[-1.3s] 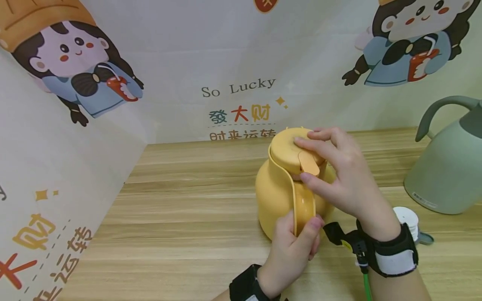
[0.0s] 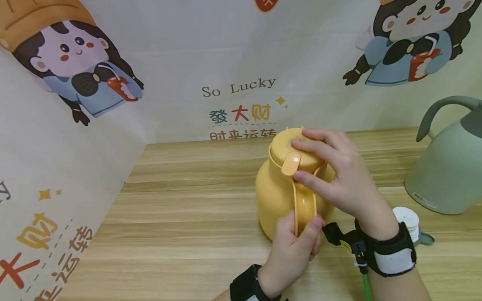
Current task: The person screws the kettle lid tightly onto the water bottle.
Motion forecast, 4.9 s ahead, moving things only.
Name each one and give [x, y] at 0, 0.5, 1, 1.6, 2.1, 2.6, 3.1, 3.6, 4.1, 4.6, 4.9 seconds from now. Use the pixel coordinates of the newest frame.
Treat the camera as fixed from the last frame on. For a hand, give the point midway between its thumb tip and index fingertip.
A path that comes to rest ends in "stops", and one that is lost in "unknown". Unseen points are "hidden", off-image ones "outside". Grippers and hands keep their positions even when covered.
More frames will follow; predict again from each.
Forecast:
right hand: [284, 159] [286, 155] [287, 156] [284, 157] [284, 156] [284, 155] [284, 155] [285, 153] [293, 149] [287, 154] [285, 152]

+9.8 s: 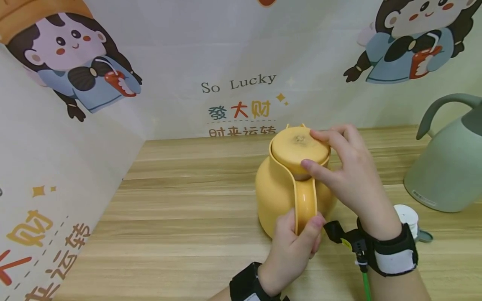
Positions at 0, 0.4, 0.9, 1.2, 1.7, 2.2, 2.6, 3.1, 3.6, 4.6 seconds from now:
right hand: [295, 149] [295, 149] [296, 149] [297, 150] [300, 154] [300, 163] [296, 169] [293, 171] [292, 161] [302, 151]

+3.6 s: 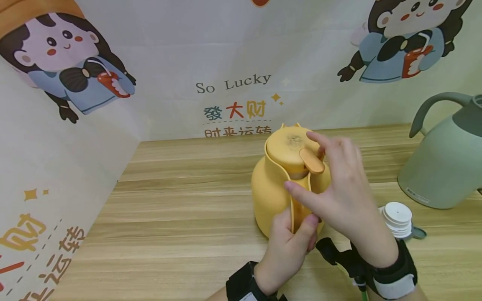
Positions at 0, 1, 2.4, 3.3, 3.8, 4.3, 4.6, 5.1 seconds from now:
left hand: [305, 220] [309, 216] [307, 214] [307, 216] [303, 219] [297, 215] [296, 215] [300, 218]
right hand: [286, 161] [296, 150] [291, 156] [291, 155] [296, 148] [293, 174] [300, 178] [303, 180]

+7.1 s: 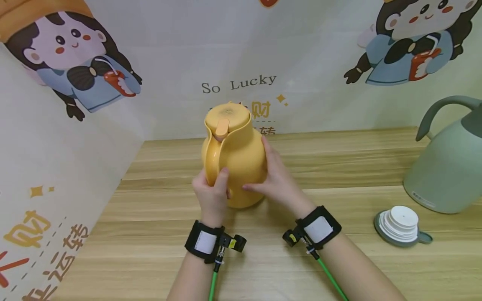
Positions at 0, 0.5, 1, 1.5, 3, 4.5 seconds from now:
yellow thermos kettle: [234, 161] [219, 156] [203, 153] [186, 152] [176, 151] [181, 152]
yellow kettle lid with orange lever: [227, 118] [208, 114] [191, 112] [173, 112] [162, 113] [162, 113]
left hand: [221, 171] [208, 167] [192, 163] [174, 162] [164, 162] [156, 152]
right hand: [246, 161] [232, 154] [217, 151] [203, 151] [199, 161] [237, 162]

